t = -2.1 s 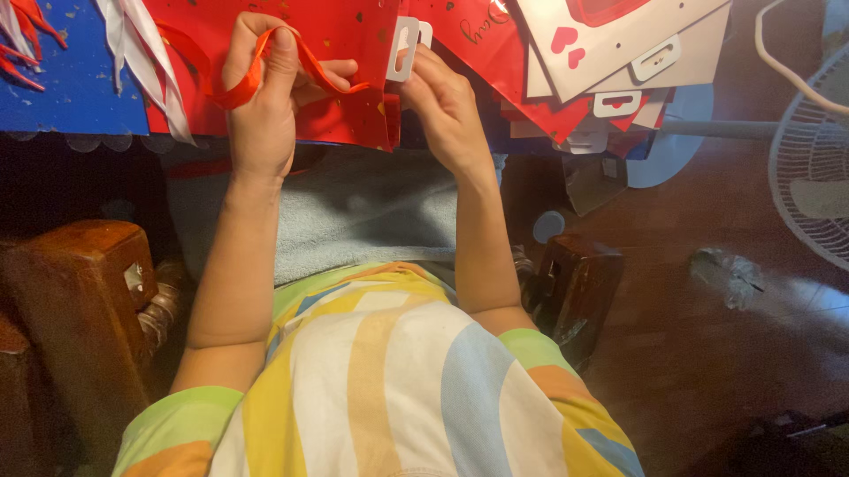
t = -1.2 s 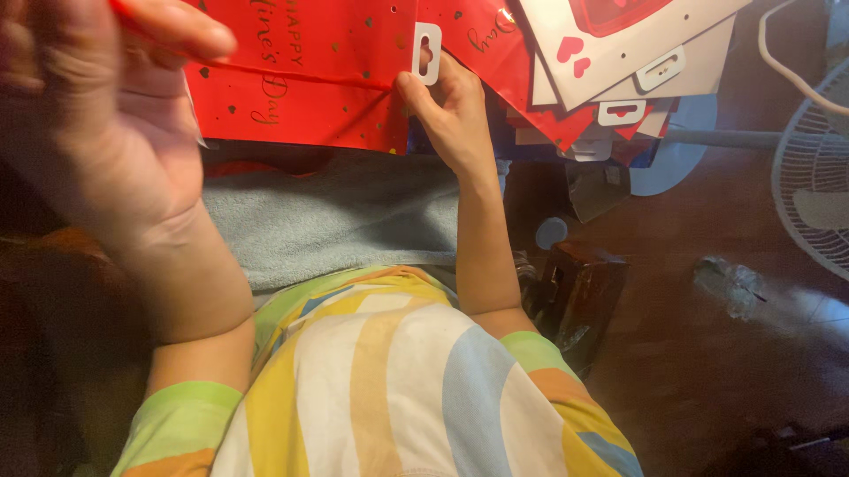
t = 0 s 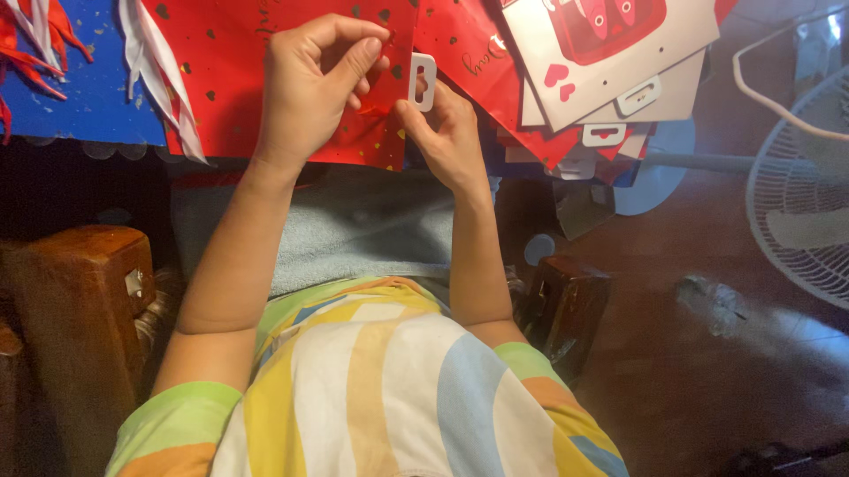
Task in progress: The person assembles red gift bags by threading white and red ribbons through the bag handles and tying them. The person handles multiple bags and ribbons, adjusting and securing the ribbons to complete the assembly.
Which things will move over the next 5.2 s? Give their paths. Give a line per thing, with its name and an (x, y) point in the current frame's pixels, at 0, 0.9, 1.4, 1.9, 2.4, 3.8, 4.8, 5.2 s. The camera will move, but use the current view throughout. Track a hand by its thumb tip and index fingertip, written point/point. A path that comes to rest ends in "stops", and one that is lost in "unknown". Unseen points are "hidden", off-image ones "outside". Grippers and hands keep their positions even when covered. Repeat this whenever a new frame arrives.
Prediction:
red Valentine's Day gift bag: (281, 77) (299, 69) (293, 75) (295, 74) (294, 82) stops
red ribbon: (371, 60) (371, 127) (367, 122) (363, 119) (364, 123) (331, 88) (337, 95) (347, 85)
left hand: (375, 40)/(383, 39) (380, 84)/(382, 72) (384, 79)/(386, 75) (376, 61)/(378, 58) (386, 63)/(381, 63) (333, 31)/(343, 12) (351, 59)/(360, 36) (353, 57)/(364, 38)
right hand: (401, 102)/(399, 90) (410, 113)/(426, 59) (425, 101)/(426, 45) (405, 71)/(404, 32) (399, 71)/(399, 39) (463, 76)/(453, 63) (479, 68)/(455, 70) (497, 70)/(478, 69)

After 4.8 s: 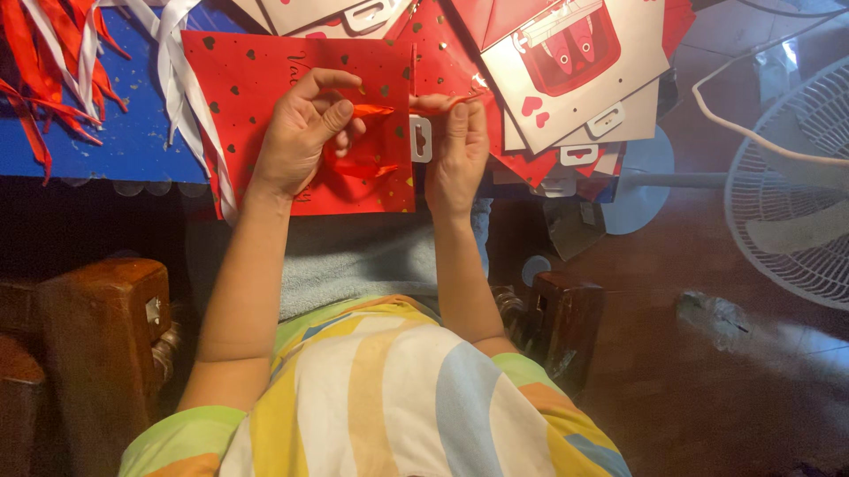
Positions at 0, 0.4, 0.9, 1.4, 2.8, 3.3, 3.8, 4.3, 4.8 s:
red ribbon: (340, 133) (349, 123) (352, 125) (343, 135) (350, 127) (363, 114) (364, 120) (356, 118) (354, 111)
left hand: (351, 101)/(359, 82) (353, 99)/(362, 83) (354, 97)/(359, 77) (342, 95)/(349, 77) (346, 118)/(331, 74) (333, 87)/(341, 54) (345, 93)/(365, 77) (379, 112)/(376, 97) (380, 100)/(372, 98)
right hand: (465, 104)/(444, 107) (481, 104)/(464, 104) (407, 125)/(396, 103) (400, 123)/(391, 117) (411, 99)/(405, 101) (415, 105)/(410, 108) (435, 107)/(425, 106) (402, 113)/(405, 78) (394, 104)/(391, 87)

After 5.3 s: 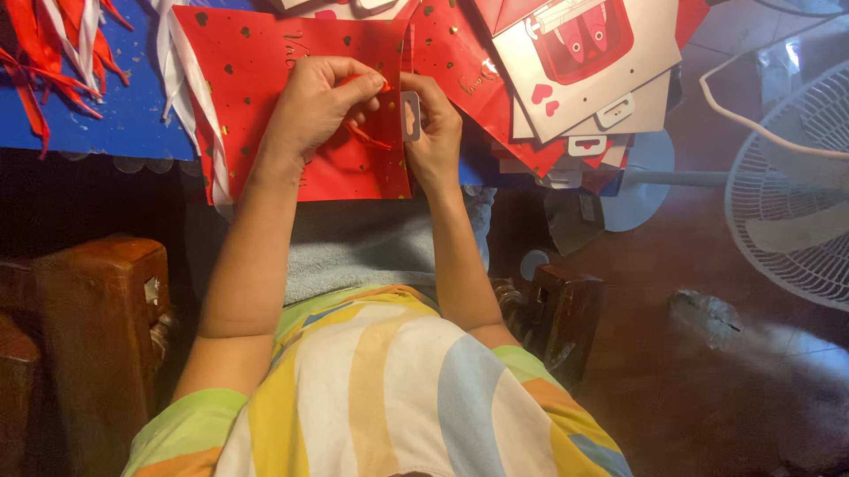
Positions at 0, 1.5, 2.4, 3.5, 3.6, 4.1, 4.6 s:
red ribbon: (358, 122) (383, 104) (422, 85) (403, 105) (402, 96) (400, 81) (402, 88)
left hand: (382, 72)/(388, 84) (385, 68)/(373, 81) (418, 157)/(391, 67) (383, 136)/(384, 83) (379, 134)/(383, 79) (368, 144)/(383, 89) (379, 142)/(398, 94)
right hand: (392, 93)/(392, 74) (462, 79)/(458, 70) (481, 92)/(479, 81) (440, 109)/(438, 98) (416, 116)/(412, 102) (384, 152)/(380, 138) (442, 131)/(452, 82)

